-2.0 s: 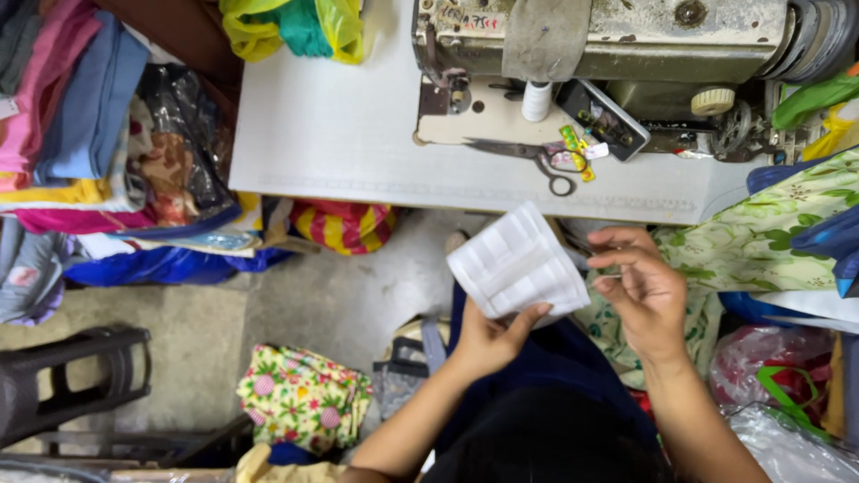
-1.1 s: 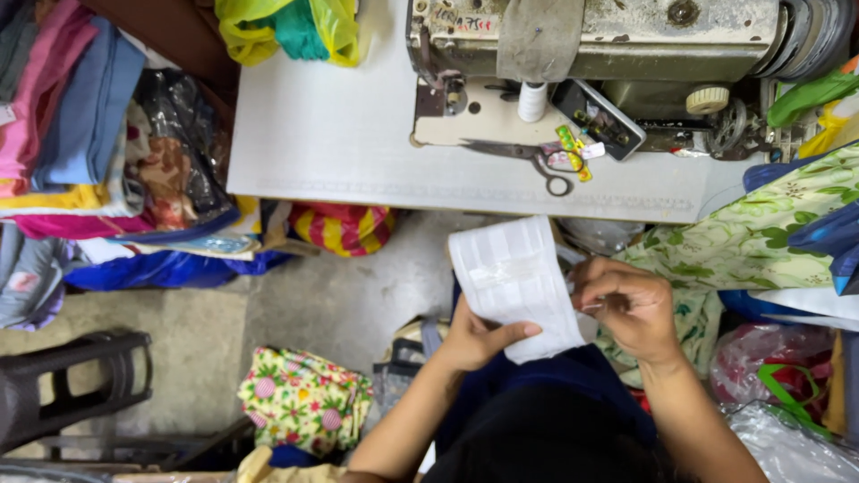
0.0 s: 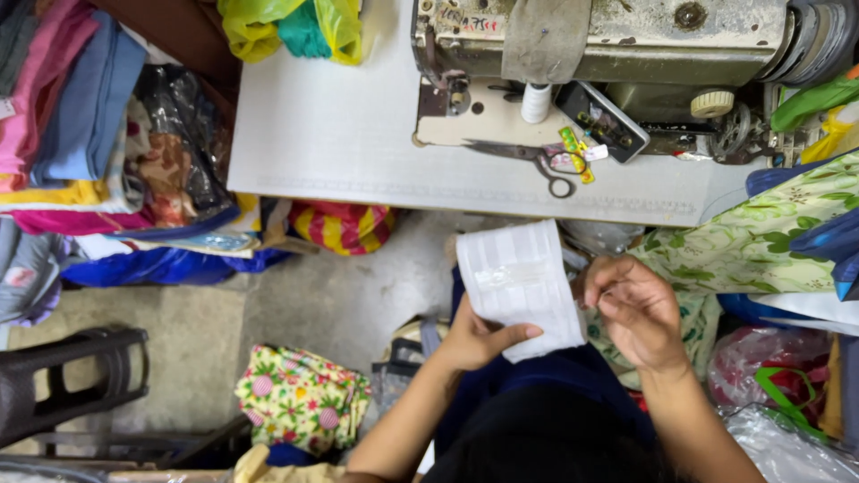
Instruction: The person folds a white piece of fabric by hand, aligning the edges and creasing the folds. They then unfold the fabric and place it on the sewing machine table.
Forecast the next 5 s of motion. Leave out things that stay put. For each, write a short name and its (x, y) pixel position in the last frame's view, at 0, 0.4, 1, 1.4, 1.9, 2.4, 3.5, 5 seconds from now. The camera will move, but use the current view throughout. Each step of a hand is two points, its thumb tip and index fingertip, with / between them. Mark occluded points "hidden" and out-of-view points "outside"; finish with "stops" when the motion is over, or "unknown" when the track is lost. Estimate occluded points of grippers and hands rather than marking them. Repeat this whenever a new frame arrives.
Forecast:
white striped fabric strip: (521, 287) (521, 289) (527, 286) (532, 286) (500, 270) (512, 264) (522, 276) (511, 273)
left hand: (534, 332)/(524, 278) (539, 335)/(532, 282) (544, 332)/(536, 293) (543, 335)/(541, 292) (513, 283)/(487, 242) (530, 300)/(518, 272) (544, 316)/(544, 290) (525, 304)/(508, 275)
right hand: (604, 301)/(599, 289) (587, 315)/(584, 313) (627, 283)/(622, 235) (618, 266)/(608, 282) (558, 308)/(564, 298) (692, 294)/(614, 296) (587, 288)/(585, 287) (604, 266)/(600, 270)

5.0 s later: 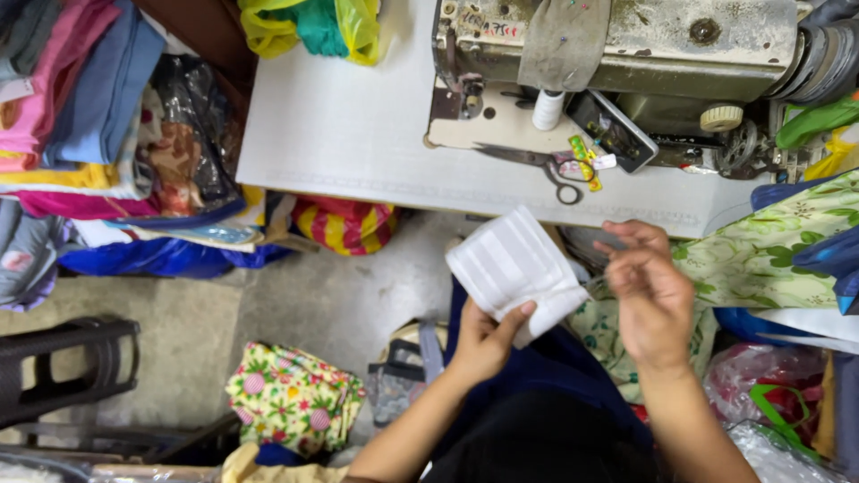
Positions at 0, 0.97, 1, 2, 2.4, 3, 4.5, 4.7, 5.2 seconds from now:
white striped fabric strip: (517, 272) (558, 286) (555, 287) (534, 266) (537, 275) (524, 268) (514, 256) (529, 270) (534, 280)
left hand: (529, 304)/(514, 274) (546, 315)/(540, 285) (545, 317)/(539, 286) (546, 309)/(527, 267) (546, 317)/(530, 277) (536, 306)/(516, 267) (527, 294)/(495, 253) (533, 308)/(509, 257) (535, 315)/(516, 263)
right hand: (612, 266)/(608, 270) (637, 251)/(624, 254) (648, 245)/(635, 247) (702, 269)/(683, 263) (592, 278)/(587, 281) (590, 297)/(589, 293) (625, 258)/(642, 241) (584, 272)/(583, 243) (583, 275)/(583, 273)

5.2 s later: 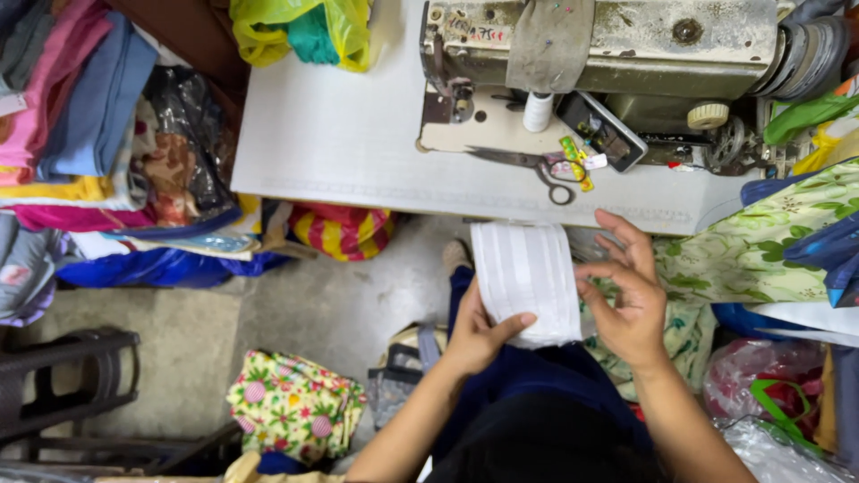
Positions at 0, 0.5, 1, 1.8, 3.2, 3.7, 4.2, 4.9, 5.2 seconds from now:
white striped fabric strip: (526, 280) (530, 264) (538, 264) (542, 265) (547, 270) (517, 263) (513, 270) (494, 278) (499, 275)
left hand: (529, 315)/(508, 265) (531, 310)/(518, 287) (533, 311)/(529, 303) (531, 313)/(533, 310) (533, 317)/(537, 313) (522, 303)/(504, 272) (520, 308)/(491, 257) (536, 325)/(485, 270) (531, 311)/(479, 264)
right hand: (573, 275)/(573, 273) (575, 268)/(577, 264) (581, 262)/(582, 271) (578, 261)/(584, 269) (587, 271)/(591, 274) (572, 292)/(577, 278) (574, 306)/(561, 297) (555, 303)/(559, 294) (611, 273)/(608, 270)

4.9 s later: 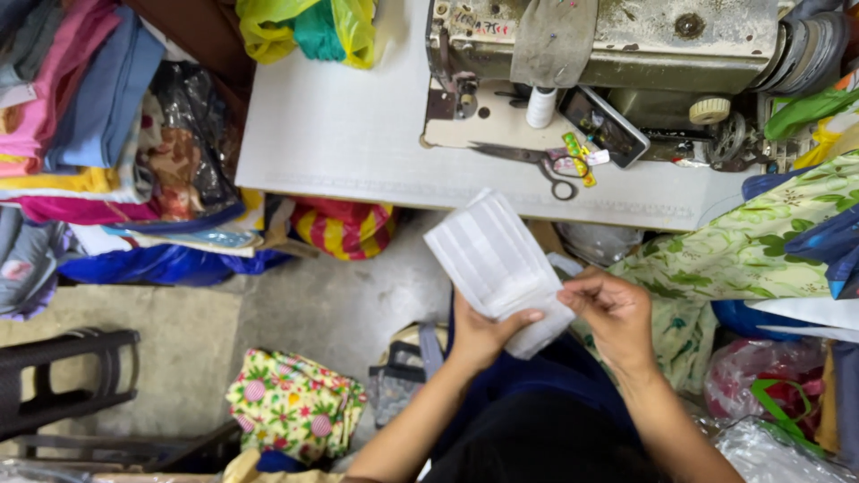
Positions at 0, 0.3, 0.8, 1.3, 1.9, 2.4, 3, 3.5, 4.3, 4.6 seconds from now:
white striped fabric strip: (498, 268) (503, 266) (493, 256) (492, 258) (483, 257) (482, 253) (525, 261) (517, 251) (536, 263) (528, 261)
left hand: (540, 314)/(489, 261) (535, 301)/(483, 255) (521, 293)/(477, 255) (531, 300)/(475, 252) (513, 300)/(461, 256) (513, 293)/(456, 252) (534, 291)/(495, 238) (542, 291)/(481, 233) (547, 308)/(503, 238) (543, 302)/(502, 243)
right hand: (559, 293)/(563, 283) (615, 264)/(611, 261) (674, 285)/(677, 253) (560, 282)/(562, 285) (638, 252)/(635, 257) (636, 251)/(628, 264) (586, 282)/(599, 226) (587, 282)/(583, 259) (606, 273)/(604, 272) (625, 267)/(628, 268)

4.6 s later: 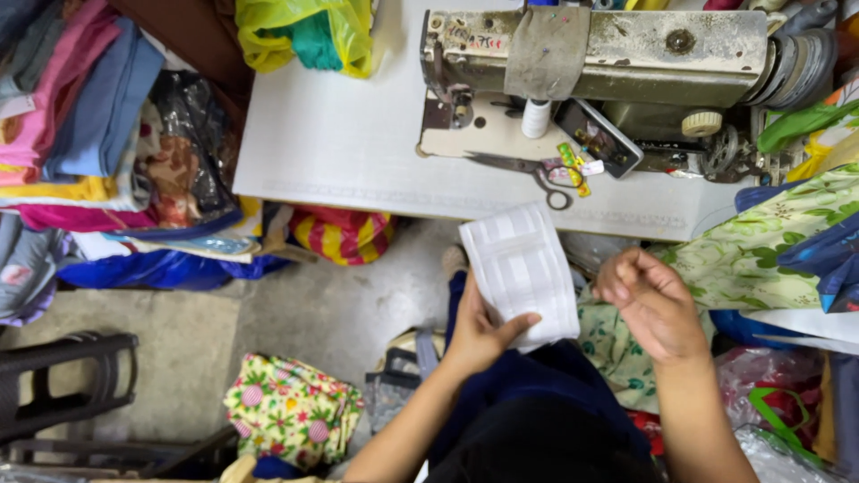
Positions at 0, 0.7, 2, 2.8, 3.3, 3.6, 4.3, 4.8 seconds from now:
white striped fabric strip: (521, 274) (536, 289) (530, 296) (523, 285) (516, 286) (526, 295) stops
left hand: (536, 315)/(495, 255) (543, 323)/(496, 239) (541, 304)/(530, 268) (555, 314)/(517, 267) (548, 321)/(520, 277) (527, 301)/(493, 262) (544, 321)/(517, 275) (543, 322)/(518, 277)
right hand: (617, 281)/(620, 283) (602, 309)/(597, 307) (569, 282)/(572, 269) (579, 291)/(577, 277) (596, 274)/(597, 284) (605, 284)/(604, 259) (577, 281)/(576, 285) (586, 292)/(576, 285)

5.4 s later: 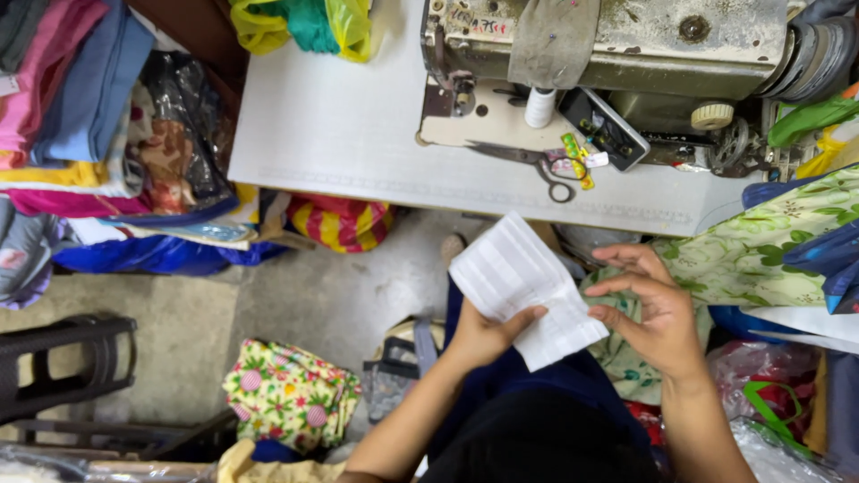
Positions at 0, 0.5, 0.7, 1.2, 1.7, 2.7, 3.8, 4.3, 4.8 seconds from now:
white striped fabric strip: (525, 288) (525, 288) (518, 286) (521, 289) (513, 284) (477, 255) (500, 202) (604, 82) (560, 222)
left hand: (539, 308)/(521, 273) (538, 318)/(517, 271) (530, 317)/(511, 271) (530, 319)/(516, 272) (521, 316)/(504, 263) (476, 259)/(486, 249) (478, 180)/(486, 181) outside (611, 186)/(576, 189)
right hand: (586, 309)/(588, 292) (589, 301)/(576, 301) (591, 296)/(590, 295) (574, 307)/(562, 312) (608, 281)/(590, 287) (514, 326)/(554, 258) (522, 185)/(544, 151) (511, 152)/(566, 122) (526, 266)/(551, 242)

